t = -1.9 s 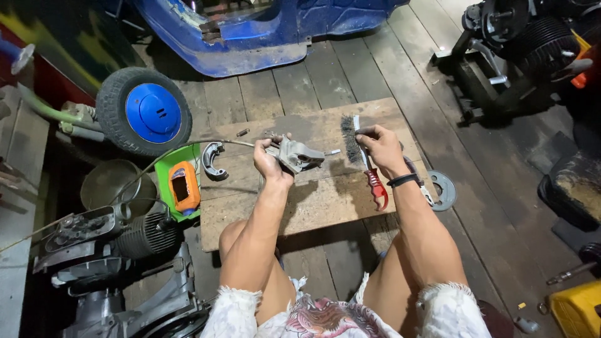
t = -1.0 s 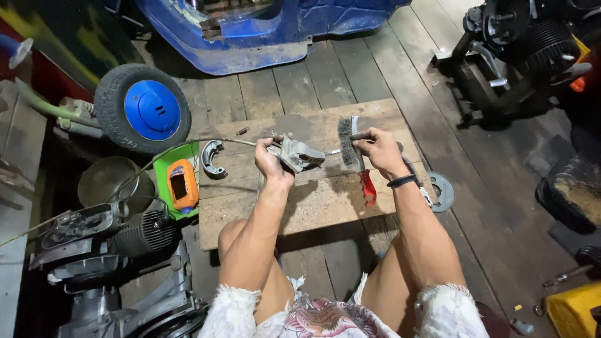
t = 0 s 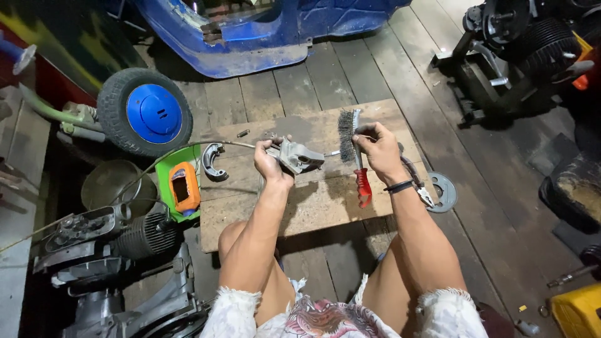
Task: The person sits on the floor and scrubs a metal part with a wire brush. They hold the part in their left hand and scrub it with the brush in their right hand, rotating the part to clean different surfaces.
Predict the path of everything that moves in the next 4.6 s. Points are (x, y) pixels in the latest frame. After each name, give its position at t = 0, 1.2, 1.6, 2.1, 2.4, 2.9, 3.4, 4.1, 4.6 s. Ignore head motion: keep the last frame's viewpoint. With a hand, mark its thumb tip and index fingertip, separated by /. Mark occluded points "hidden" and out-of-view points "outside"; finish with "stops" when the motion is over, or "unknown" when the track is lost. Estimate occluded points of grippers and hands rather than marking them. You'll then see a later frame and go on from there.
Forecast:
red-handled wire brush: (356, 155) (354, 153) (354, 152) (355, 153) (363, 157) (369, 158) (366, 157) (415, 144) (395, 135)
left hand: (272, 141)/(273, 141) (273, 142)/(277, 141) (272, 140)/(277, 140) (275, 139)/(278, 139) (269, 141)/(271, 143) (262, 142)/(264, 144) (266, 141)/(271, 142) (270, 141)/(269, 141) (281, 138)/(286, 138)
right hand: (356, 135)/(359, 127) (354, 124)/(357, 119) (351, 131)/(354, 124) (357, 130)/(354, 125) (365, 130)/(362, 127) (371, 128)/(370, 126) (367, 128)/(369, 126) (455, 123)/(451, 119) (419, 111)/(414, 112)

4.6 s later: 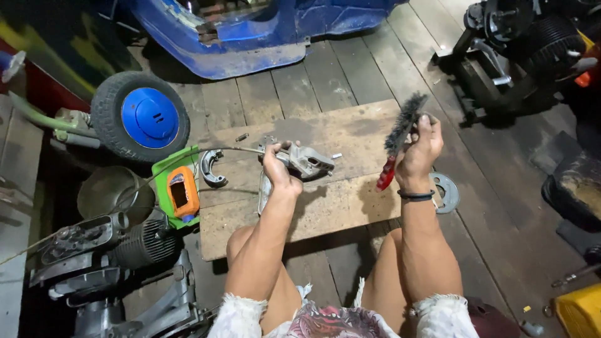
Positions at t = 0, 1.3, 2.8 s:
left hand: (281, 143)/(287, 143) (268, 144)/(267, 143) (268, 144)/(269, 143)
right hand: (424, 114)/(420, 114) (414, 118)/(415, 118) (411, 117)/(409, 117)

